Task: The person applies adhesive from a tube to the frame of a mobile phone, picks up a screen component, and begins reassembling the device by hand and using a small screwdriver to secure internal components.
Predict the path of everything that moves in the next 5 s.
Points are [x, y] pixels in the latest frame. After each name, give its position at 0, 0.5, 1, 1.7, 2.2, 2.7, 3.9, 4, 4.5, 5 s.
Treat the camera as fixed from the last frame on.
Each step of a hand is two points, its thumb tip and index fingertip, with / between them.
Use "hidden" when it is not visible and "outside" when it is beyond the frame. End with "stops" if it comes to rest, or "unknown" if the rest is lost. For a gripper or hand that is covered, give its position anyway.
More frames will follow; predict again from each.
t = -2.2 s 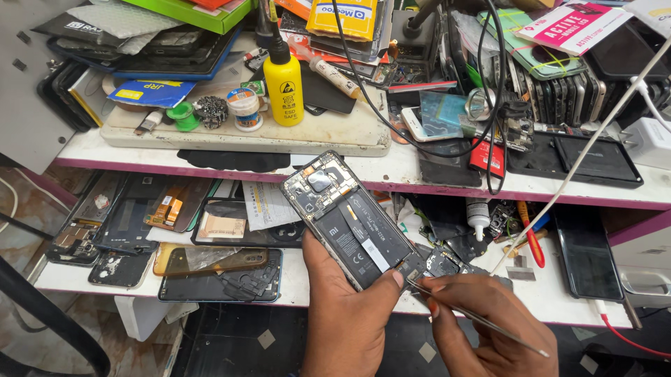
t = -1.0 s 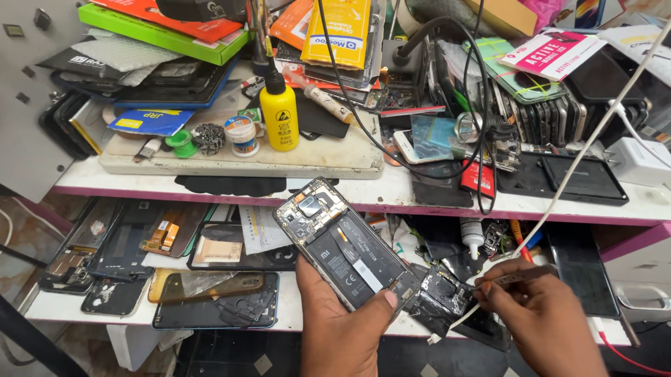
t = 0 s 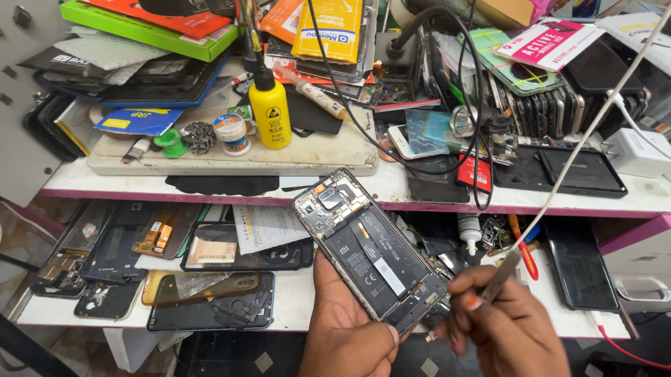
opened Mi phone with exposed battery: [369, 251] [377, 248] [381, 248] [392, 250] [418, 244] [428, 247] [340, 230] [337, 232] [329, 233] [304, 227]
metal tweezers: [498, 281] [469, 289] [467, 293] [484, 293] [496, 294] [493, 294] [615, 269] [590, 280] [549, 286] [523, 281]
left hand: [388, 336]/[341, 218] [392, 342]/[358, 216] [399, 330]/[365, 221] [405, 338]/[369, 226] [413, 354]/[394, 228] [412, 351]/[402, 240] [375, 311]/[331, 211] [373, 308]/[328, 209] [370, 304]/[324, 206] [345, 300]/[294, 204]
right hand: [471, 299]/[457, 289] [440, 311]/[427, 313] [441, 313]/[424, 313] [457, 302]/[446, 319] [474, 304]/[450, 318] [464, 314]/[440, 296] [602, 283]/[581, 258] [594, 299]/[586, 288] [548, 303]/[562, 289] [530, 287]/[542, 279]

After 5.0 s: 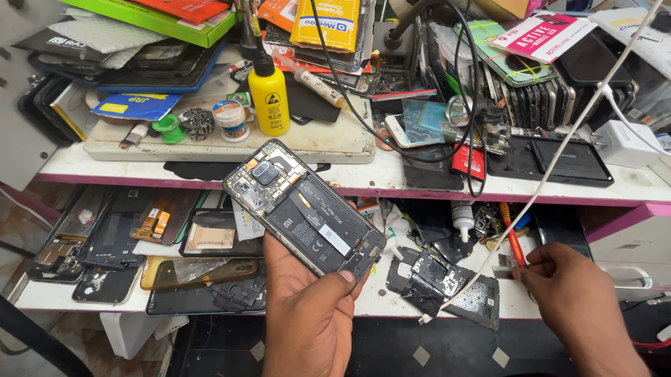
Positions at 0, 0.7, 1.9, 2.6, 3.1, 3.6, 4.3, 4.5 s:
opened Mi phone with exposed battery: [305, 213] [281, 214] [277, 219] [310, 233] [341, 229] [358, 235] [362, 244] [373, 248]
small silver screwdriver with red cap: hidden hidden [391, 218] [544, 292] [520, 270] [511, 272] [521, 269] [516, 277]
left hand: [346, 284]/[295, 190] [329, 279]/[273, 192] [324, 279]/[276, 196] [350, 298]/[313, 207] [376, 295]/[340, 205] [391, 298]/[357, 212] [390, 304]/[357, 214] [395, 309]/[366, 218]
right hand: [523, 274]/[535, 267] [477, 268]/[484, 257] [405, 217]/[400, 215] [498, 289]/[483, 286] [489, 268]/[481, 267] [483, 270]/[475, 273] [496, 268]/[488, 263] [499, 282]/[497, 251]

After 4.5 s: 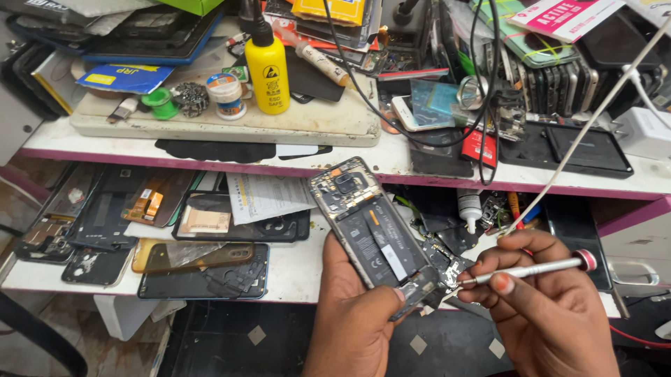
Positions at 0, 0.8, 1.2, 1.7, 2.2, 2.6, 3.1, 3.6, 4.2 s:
small silver screwdriver with red cap: [521, 271] [474, 276] [471, 276] [474, 272] stops
left hand: [394, 300]/[367, 204] [401, 302]/[377, 208] [403, 303]/[375, 209] [405, 307]/[377, 211] [403, 306]/[371, 204] [402, 304]/[374, 205] [401, 301]/[375, 207] [399, 303]/[373, 206] [405, 309]/[375, 208]
right hand: [503, 275]/[502, 243] [460, 292]/[509, 220] [458, 287]/[504, 223] [461, 284]/[510, 221] [461, 285]/[511, 222] [457, 286]/[508, 222] [461, 280]/[510, 221] [463, 280]/[515, 221] [461, 280]/[518, 223]

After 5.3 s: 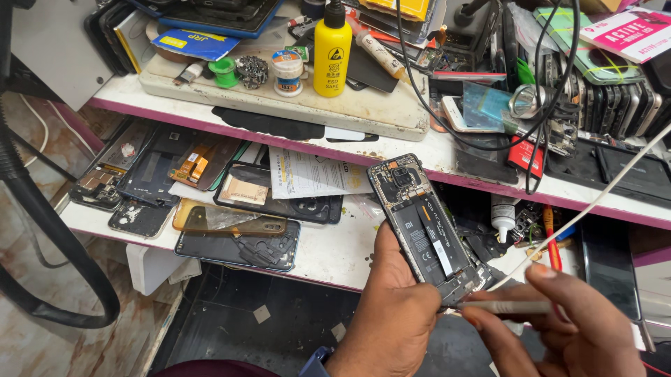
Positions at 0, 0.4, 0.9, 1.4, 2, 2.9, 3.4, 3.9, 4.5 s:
opened Mi phone with exposed battery: [425, 228] [421, 228] [412, 227] [417, 227] [417, 227] [398, 222] [405, 225] [435, 236] [437, 240]
small silver screwdriver with red cap: [510, 307] [521, 310] [519, 306] [513, 304] [508, 300] [541, 269] [544, 267] [555, 270] [550, 277]
left hand: [438, 297]/[416, 200] [438, 301]/[416, 202] [434, 300]/[405, 203] [430, 309]/[410, 204] [434, 310]/[410, 205] [430, 291]/[397, 201] [431, 291]/[401, 201] [461, 298]/[416, 195] [489, 295]/[482, 278]
right hand: [482, 316]/[541, 262] [504, 306]/[541, 279] [493, 307]/[526, 278] [491, 301]/[537, 270] [482, 304]/[529, 258] [536, 269]/[557, 248] [539, 263]/[558, 244] [576, 270]/[593, 244] [573, 276]/[590, 246]

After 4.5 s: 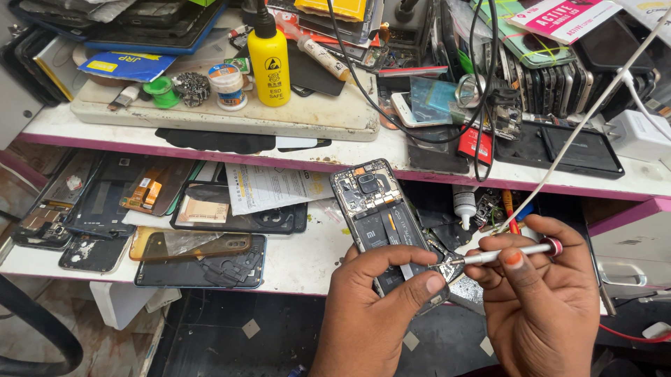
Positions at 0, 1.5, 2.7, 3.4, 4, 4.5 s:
opened Mi phone with exposed battery: [388, 232] [380, 235] [373, 229] [369, 231] stops
small silver screwdriver with red cap: [499, 254] [493, 256] [494, 273] [492, 276] [489, 275] [484, 276]
left hand: [440, 280]/[434, 265] [432, 278]/[426, 266] [402, 252]/[403, 250] [397, 250]/[399, 248] stops
right hand: [518, 251]/[532, 219] [508, 251]/[526, 221] [491, 265]/[529, 230] [494, 275]/[530, 234] [492, 272]/[526, 230] [483, 273]/[522, 233]

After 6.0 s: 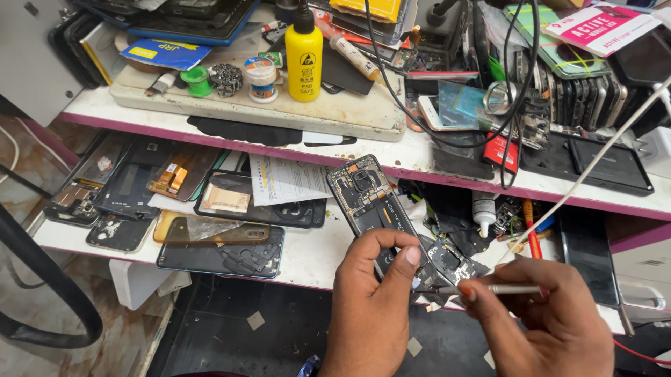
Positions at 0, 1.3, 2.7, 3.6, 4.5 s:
opened Mi phone with exposed battery: [380, 224] [380, 228] [396, 234] [392, 229] [392, 235]
small silver screwdriver with red cap: [498, 290] [470, 291] [515, 275] [506, 281] [495, 277]
left hand: [415, 252]/[417, 250] [414, 255]/[418, 252] [441, 283]/[435, 265] [425, 280]/[430, 246] [422, 286]/[426, 244]
right hand: [475, 293]/[499, 270] [455, 296]/[482, 257] [504, 272]/[568, 239] [490, 287]/[533, 249] [477, 278]/[510, 247]

